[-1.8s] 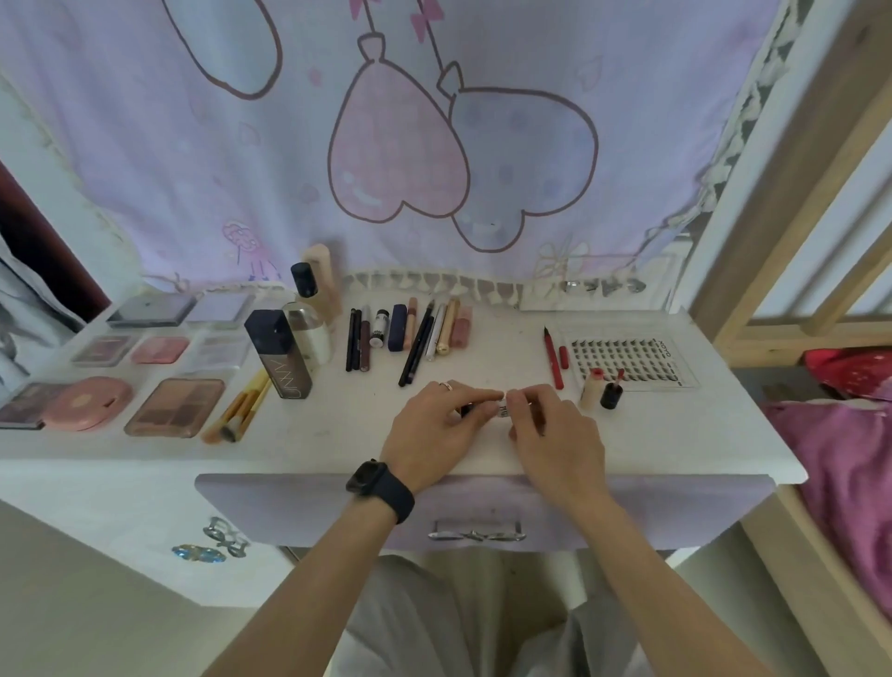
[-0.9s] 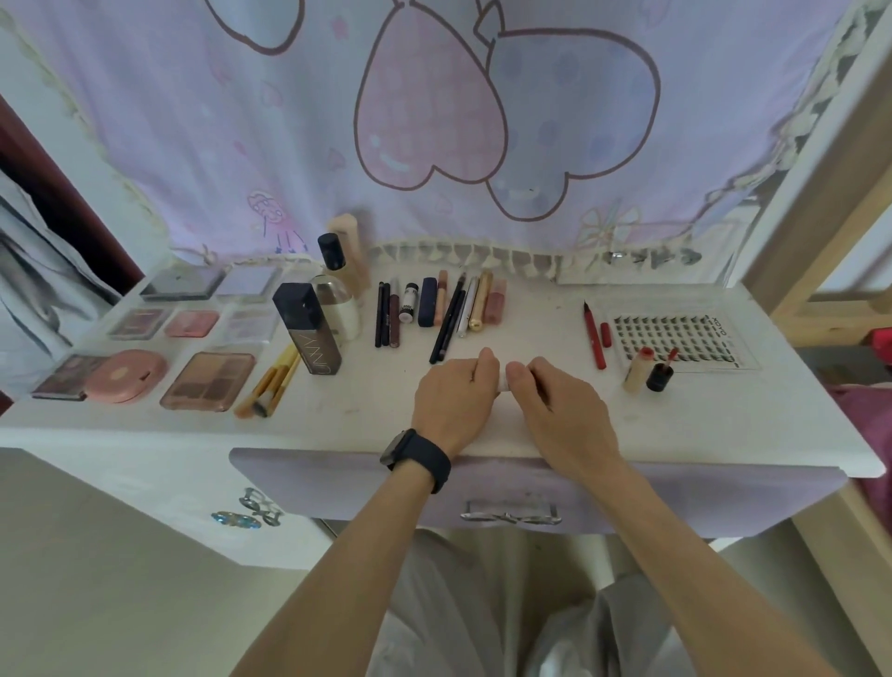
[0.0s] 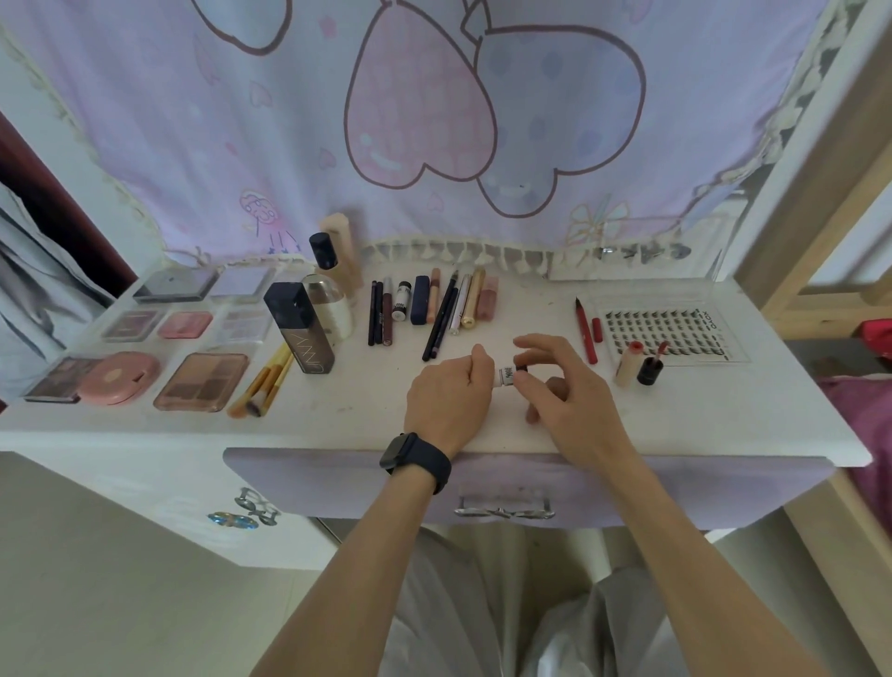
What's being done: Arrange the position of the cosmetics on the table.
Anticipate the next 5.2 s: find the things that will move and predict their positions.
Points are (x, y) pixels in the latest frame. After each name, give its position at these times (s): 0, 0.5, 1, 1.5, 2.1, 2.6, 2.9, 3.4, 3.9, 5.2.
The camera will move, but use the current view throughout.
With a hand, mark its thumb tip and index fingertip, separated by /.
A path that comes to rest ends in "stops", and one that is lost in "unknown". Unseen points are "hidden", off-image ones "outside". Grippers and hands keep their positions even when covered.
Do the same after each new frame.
white lip tint tube: (498, 377) (499, 377) (493, 372) (462, 351) (473, 334) (642, 392) stops
black lip tint applicator cap: (519, 375) (520, 373) (530, 366) (523, 361) (609, 367) (703, 386) (678, 388) (669, 392) stops
left hand: (478, 348)/(471, 399) (478, 348)/(470, 399) (472, 345)/(466, 395) (436, 329)/(460, 375) (479, 342)/(477, 336) (652, 401)/(636, 392) (649, 403)/(626, 389) (642, 406)/(622, 391) (648, 404)/(624, 387) (501, 301)/(471, 284)
right hand: (518, 369)/(515, 345) (524, 366)/(517, 348) (535, 362)/(526, 345) (530, 361)/(523, 359) (612, 376)/(592, 365) (691, 392)/(695, 383) (669, 396)/(672, 382) (660, 398)/(664, 390) (660, 398)/(663, 386) (497, 400)/(497, 356)

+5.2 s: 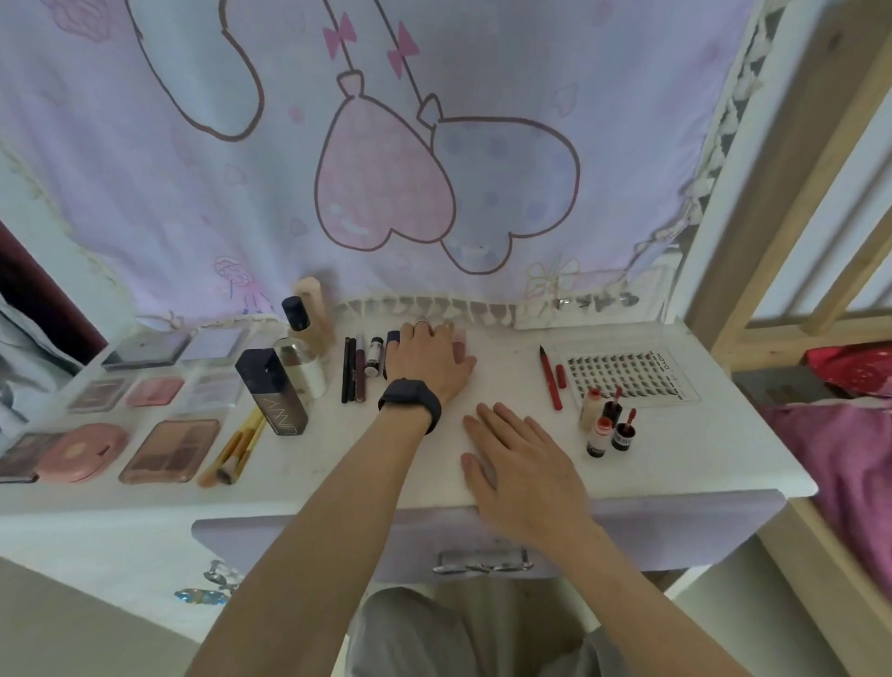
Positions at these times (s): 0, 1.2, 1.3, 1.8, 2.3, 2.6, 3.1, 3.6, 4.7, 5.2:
pink lip gloss bottle: (459, 345) (463, 446) (463, 449) (464, 446) (460, 444) (462, 447) (461, 447) (460, 446) (463, 445) (450, 430)
pink lip gloss applicator cap: hidden (480, 443) (481, 447) (483, 443) (482, 441) (482, 444) (482, 444) (483, 443) (501, 440) (564, 456)
left hand: (470, 353)/(441, 337) (446, 417)/(453, 456) (444, 420)/(449, 468) (440, 411)/(439, 464) (437, 412)/(438, 464) (438, 415)/(437, 467) (439, 417)/(441, 466) (437, 416)/(440, 469) (436, 421)/(461, 457) (423, 398)/(473, 418)
right hand: (468, 453)/(468, 408) (487, 422)/(491, 462) (488, 427)/(491, 466) (484, 435)/(482, 443) (486, 436)/(484, 429) (488, 424)/(483, 444) (486, 428)/(481, 440) (487, 436)/(480, 433) (505, 446)/(493, 435) (553, 472)/(566, 461)

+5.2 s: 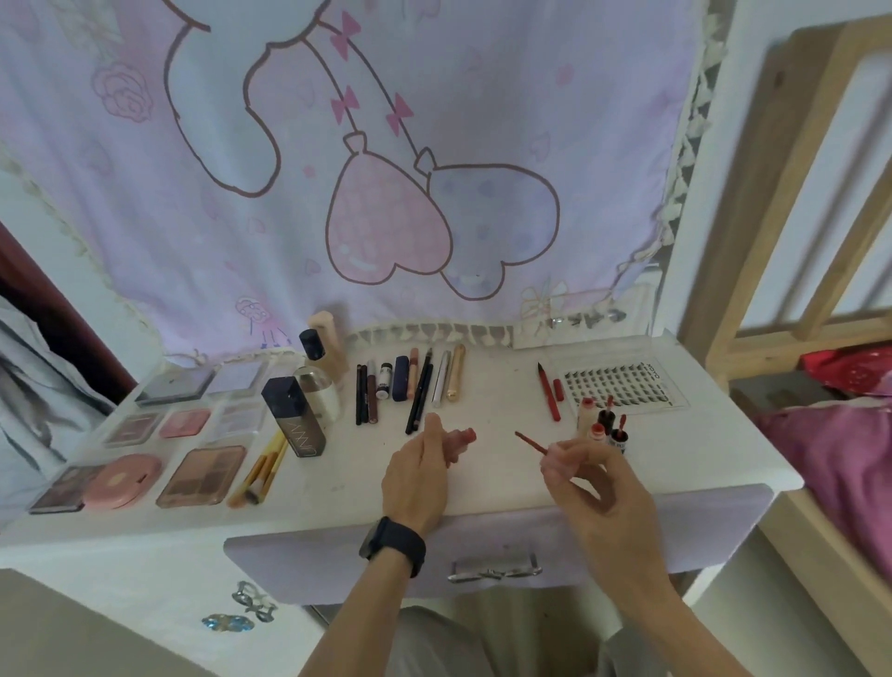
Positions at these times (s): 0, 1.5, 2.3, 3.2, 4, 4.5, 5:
pink lip gloss bottle: (457, 442) (610, 461) (608, 463) (602, 458) stops
pink lip gloss applicator cap: (560, 459) (633, 460) stops
gold mascara tube: (456, 363) (456, 363) (456, 363) (456, 363) (439, 407) (436, 439) (429, 450)
gold mascara wand cap: (452, 389) (452, 389) (452, 389) (456, 396) (488, 427) (480, 428) (462, 443)
left hand: (431, 414)/(477, 429) (615, 474)/(595, 458) (610, 480)/(590, 457) (395, 462)/(398, 446) (392, 437)/(377, 407) (410, 415)/(412, 455) (411, 423)/(405, 467)
right hand: (550, 472)/(561, 461) (631, 460)/(630, 448) (633, 482)/(636, 446) (452, 393)/(469, 388) (489, 428)/(487, 432) (478, 407)/(472, 432) (463, 427)/(482, 460)

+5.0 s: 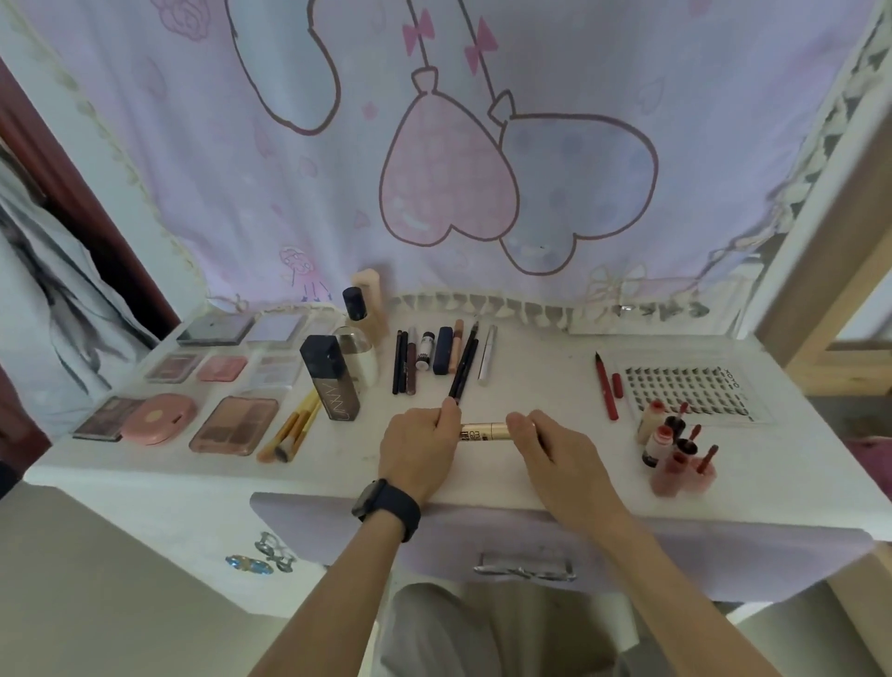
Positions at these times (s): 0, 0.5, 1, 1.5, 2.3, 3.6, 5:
gold mascara wand cap: (506, 431) (511, 425) (514, 430) (515, 431) (516, 428) (534, 414) (536, 418)
left hand: (452, 402)/(441, 447) (449, 399)/(441, 450) (456, 396)/(450, 444) (452, 390)/(442, 449) (443, 391)/(440, 450) (425, 389)/(432, 443) (422, 395)/(424, 447)
right hand: (512, 415)/(527, 453) (523, 419)/(518, 420) (522, 408)/(527, 440) (519, 406)/(517, 413) (511, 420)/(515, 404) (547, 411)/(535, 399) (563, 399)/(545, 407)

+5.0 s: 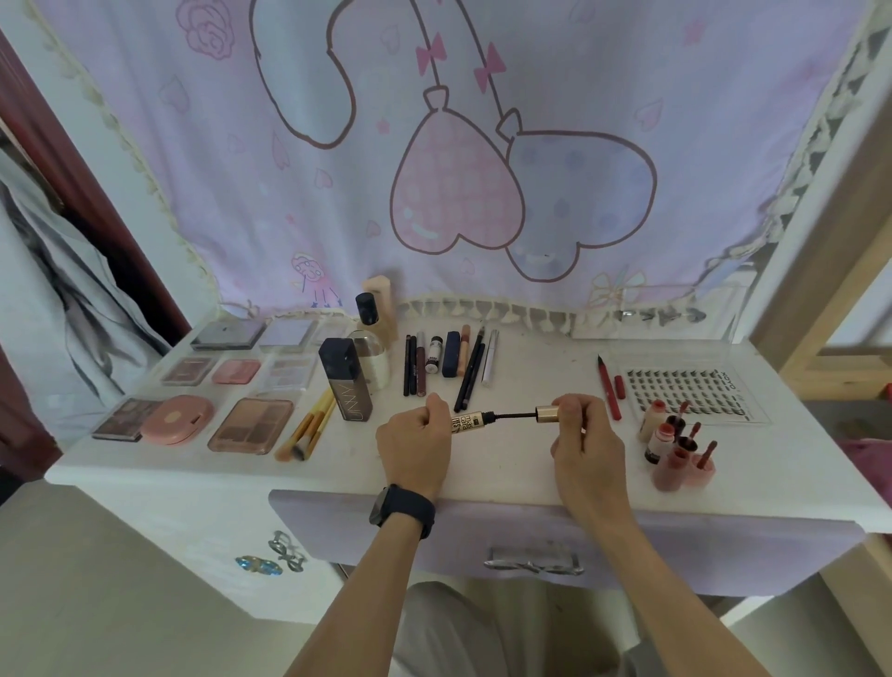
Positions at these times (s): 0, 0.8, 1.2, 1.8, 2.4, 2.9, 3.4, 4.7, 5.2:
gold mascara tube: (466, 422) (441, 413) (435, 397) (555, 363) (548, 378) (552, 370) (580, 373) (584, 384) (584, 384)
gold mascara wand cap: (545, 415) (628, 328) (584, 365) (578, 377) (571, 384) (569, 387) (602, 389) stops
left hand: (433, 396)/(437, 445) (417, 396)/(422, 429) (396, 380)/(433, 417) (553, 368)/(546, 380) (547, 379)/(537, 379) (571, 399)/(577, 379) (601, 404)/(611, 388) (473, 392)/(478, 367) (496, 364)/(470, 356)
right hand: (569, 398)/(552, 406) (680, 313)/(649, 323) (598, 376)/(581, 378) (577, 383)/(575, 399) (573, 382)/(594, 390) (682, 447)/(684, 431) (763, 452)/(794, 432) (513, 446)/(513, 406) (515, 451)/(518, 408)

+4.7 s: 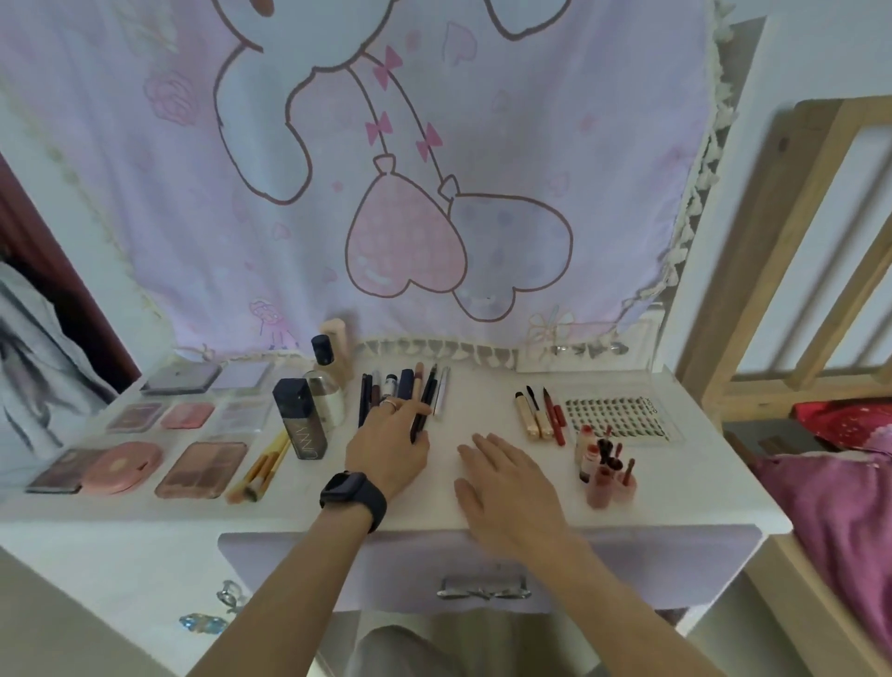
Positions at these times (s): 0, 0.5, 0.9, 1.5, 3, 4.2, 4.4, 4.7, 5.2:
slim silver mascara tube: (440, 395) (442, 392) (427, 436) (442, 466) (437, 468) (430, 463) (429, 463) (417, 451) (406, 429)
slim silver mascara wand cap: (445, 374) (445, 374) (465, 442) (474, 463) (486, 458) (498, 450) (500, 450) (509, 440) (501, 438)
left hand: (423, 426)/(428, 402) (446, 399)/(422, 393) (404, 424)/(411, 427) (423, 446)/(419, 479) (412, 447)/(404, 494) (399, 443)/(397, 491) (397, 442)/(398, 490) (381, 437)/(391, 485) (385, 443)/(400, 458)
right hand: (460, 475)/(460, 438) (462, 480)/(465, 440) (475, 453)/(489, 431) (483, 436)/(498, 484) (499, 460)/(489, 450) (515, 448)/(502, 440) (517, 448)/(506, 440) (529, 441)/(520, 433) (506, 453)/(515, 445)

